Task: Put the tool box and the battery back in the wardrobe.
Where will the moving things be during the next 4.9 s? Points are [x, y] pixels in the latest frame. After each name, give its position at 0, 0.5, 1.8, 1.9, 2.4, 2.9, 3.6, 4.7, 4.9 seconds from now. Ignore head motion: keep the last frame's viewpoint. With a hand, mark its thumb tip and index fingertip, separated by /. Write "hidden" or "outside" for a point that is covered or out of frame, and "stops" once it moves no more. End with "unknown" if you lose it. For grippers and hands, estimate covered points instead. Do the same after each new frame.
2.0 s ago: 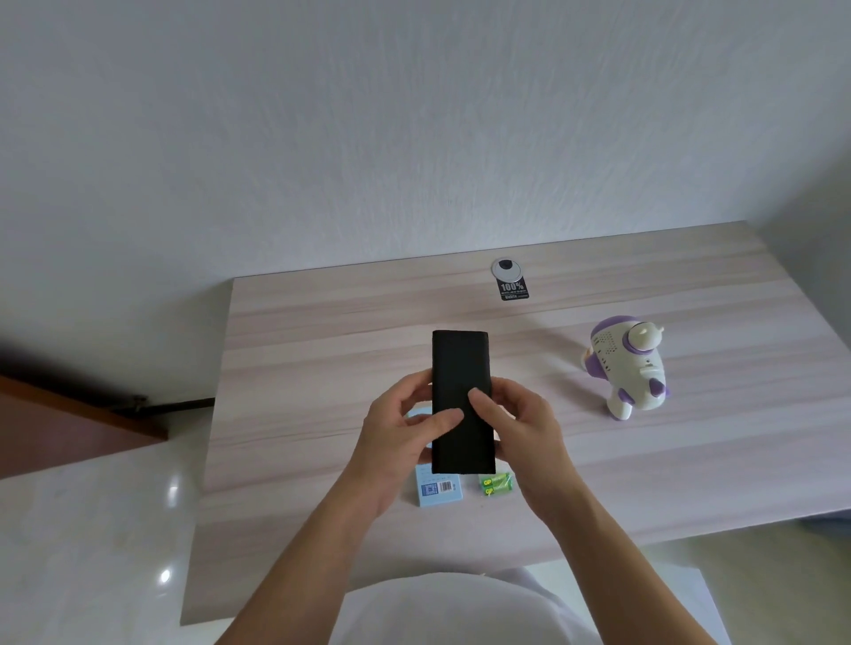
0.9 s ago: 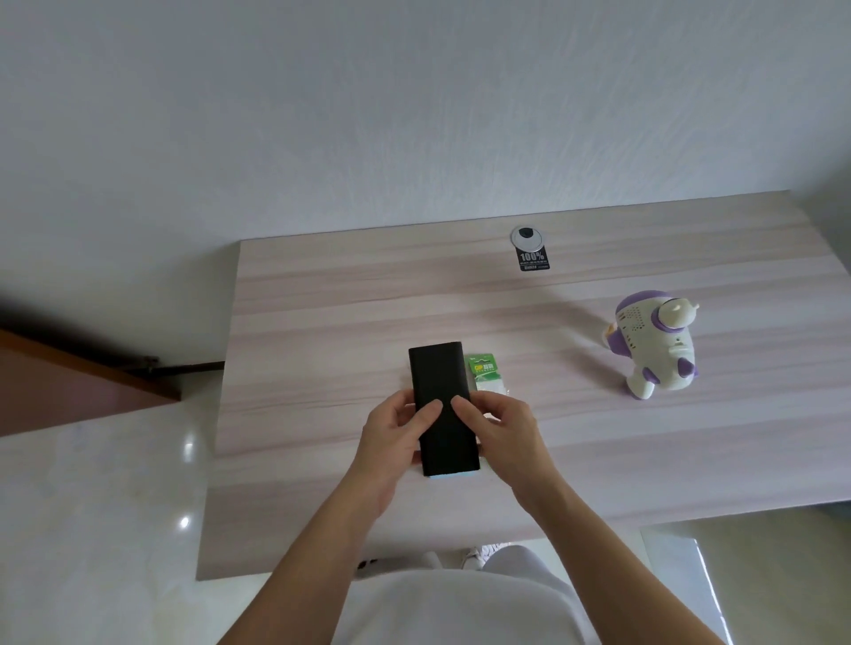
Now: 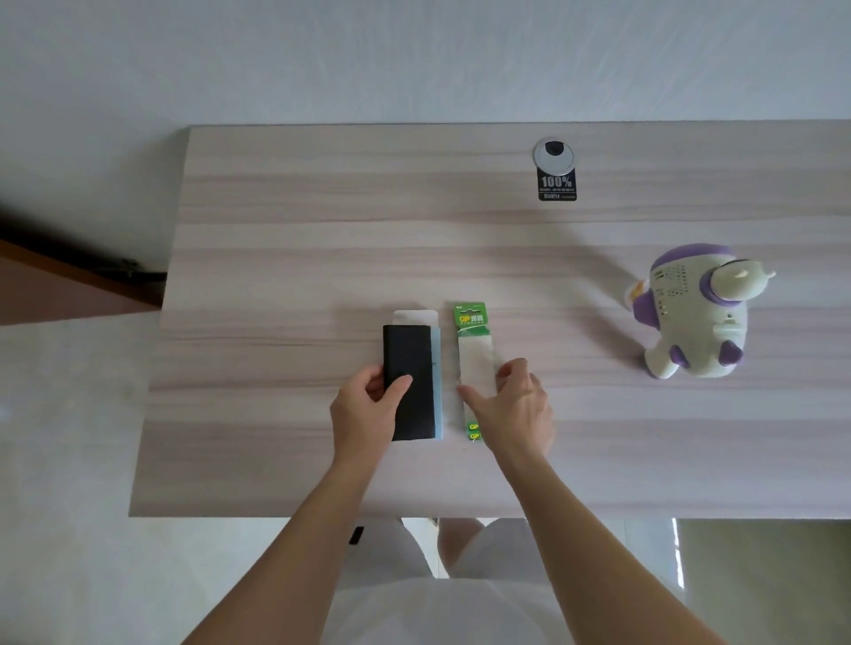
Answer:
black rectangular tool case: [410, 382] [414, 381] [426, 363] [425, 350] [401, 298] [305, 325] outside outside outside
light blue cardboard box with white flap: [436, 372] [415, 320] [426, 286] [418, 266] [398, 187] [284, 213] outside outside outside
green and white battery pack: [475, 368] [466, 359] [485, 335] [491, 330] [436, 288] [227, 364] outside hidden hidden
left hand: [405, 377]/[394, 375] [415, 384]/[394, 371] [432, 364]/[429, 349] [434, 354]/[430, 334] [415, 295]/[409, 277] [306, 318]/[301, 303] outside outside outside
right hand: [461, 385]/[501, 382] [471, 374]/[478, 387] [486, 351]/[479, 344] [488, 345]/[482, 332] [467, 306]/[455, 310] [419, 321]/[412, 337] [168, 584]/[191, 600] outside outside

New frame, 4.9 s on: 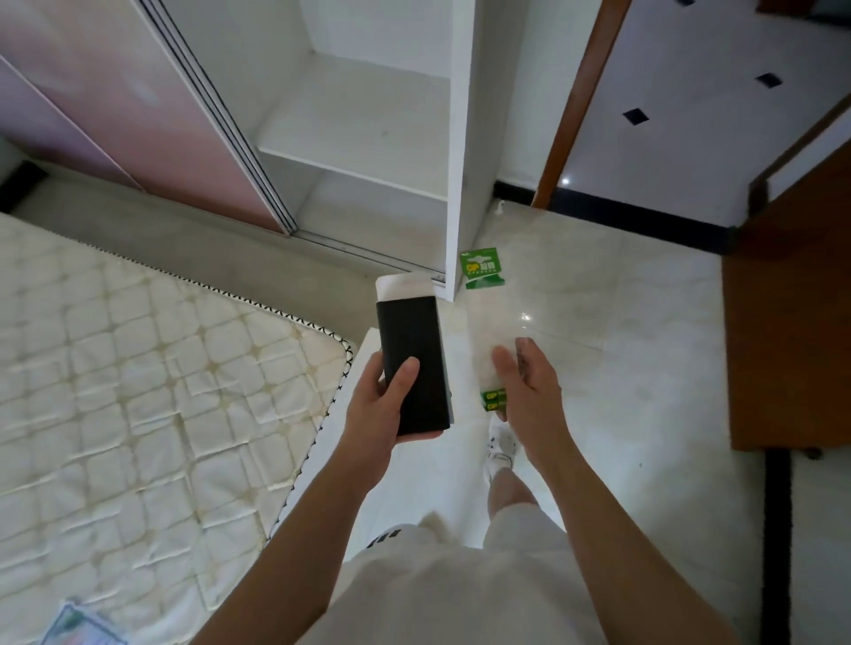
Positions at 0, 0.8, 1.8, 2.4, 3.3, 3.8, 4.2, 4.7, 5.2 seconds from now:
black rectangular tool case: [414, 364] [402, 151] [253, 58] [287, 31] [339, 120] [363, 135] [365, 132] [346, 135] [347, 136]
light blue cardboard box with white flap: [406, 289] [394, 24] outside outside [340, 61] [364, 98] stops
green and white battery pack: [491, 328] [457, 117] [319, 32] [339, 8] [382, 114] [393, 137] [396, 141] stops
left hand: [416, 362]/[414, 348] [403, 146]/[400, 145] [252, 49]/[253, 59] [296, 30]/[288, 34] [339, 124]/[338, 123] [364, 137]/[364, 136] [367, 127]/[366, 139] [346, 141]/[346, 136] [344, 137]/[338, 135]
right hand: [496, 348]/[504, 372] [470, 130]/[476, 141] [328, 38]/[332, 48] [343, 12]/[352, 27] [381, 125]/[379, 125] [390, 142]/[394, 143] [394, 146]/[398, 148] stops

